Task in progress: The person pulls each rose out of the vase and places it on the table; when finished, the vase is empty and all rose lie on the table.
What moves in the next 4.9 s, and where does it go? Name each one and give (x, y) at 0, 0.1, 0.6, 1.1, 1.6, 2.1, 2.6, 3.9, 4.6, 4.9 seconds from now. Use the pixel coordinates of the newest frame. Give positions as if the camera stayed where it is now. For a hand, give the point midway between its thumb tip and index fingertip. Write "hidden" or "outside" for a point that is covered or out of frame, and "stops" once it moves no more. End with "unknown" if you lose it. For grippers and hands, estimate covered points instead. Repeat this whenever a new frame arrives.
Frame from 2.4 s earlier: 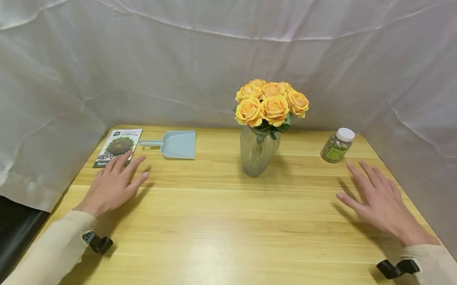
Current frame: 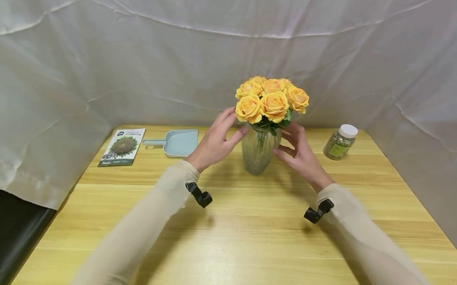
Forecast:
yellow rose: (248, 108) (248, 108) (248, 108) (250, 109) (244, 98) (242, 96) (235, 82) (232, 73) (218, 62) (194, 37)
left hand: (249, 120) (251, 119) (254, 117) (256, 116) (254, 109) (250, 114) (246, 105) (242, 94) (235, 84) (220, 63)
right hand: (280, 136) (280, 137) (278, 144) stops

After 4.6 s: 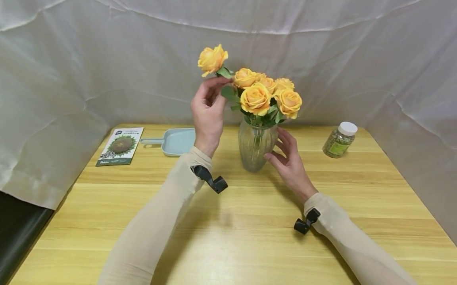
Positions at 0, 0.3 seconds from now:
yellow rose: (212, 60) (187, 35)
left hand: (230, 83) (214, 62)

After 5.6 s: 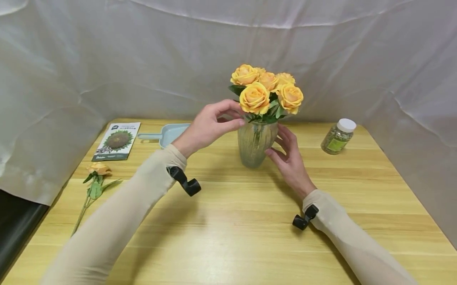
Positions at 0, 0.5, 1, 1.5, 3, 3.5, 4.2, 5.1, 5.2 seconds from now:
yellow rose: (254, 98) (262, 95) (258, 90) (248, 77) (174, 19) (105, 8) (99, 76) (129, 159) (129, 162)
left hand: (247, 118) (259, 119) (259, 114) (257, 104) (208, 53) (150, 34) (115, 109) (127, 178) (129, 182)

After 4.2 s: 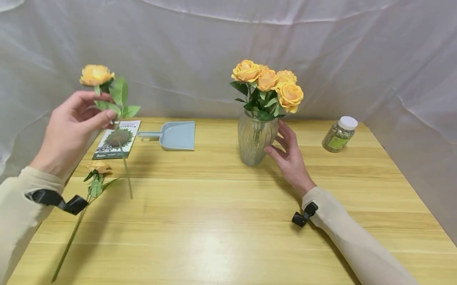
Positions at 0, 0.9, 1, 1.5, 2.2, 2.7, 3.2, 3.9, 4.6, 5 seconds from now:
yellow rose: (96, 75) (129, 159) (130, 161) (129, 165) stops
left hand: (114, 109) (128, 178) (129, 181) (131, 182) (119, 173) (152, 135) (202, 107) (247, 97) (257, 101) (254, 98)

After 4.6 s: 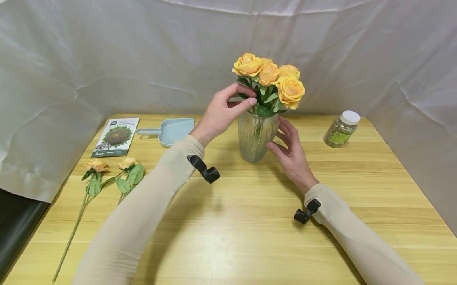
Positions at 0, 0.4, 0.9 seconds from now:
yellow rose: (248, 65) (247, 63) (243, 44)
left hand: (256, 98) (254, 94) (250, 81)

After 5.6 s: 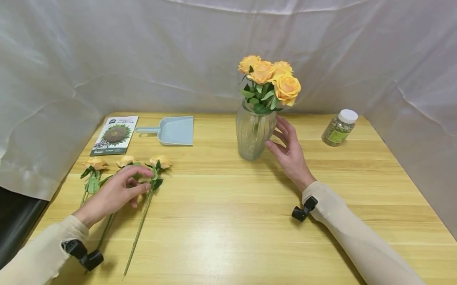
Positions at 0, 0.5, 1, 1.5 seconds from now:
left hand: (154, 181) (160, 156) (198, 112) (238, 93)

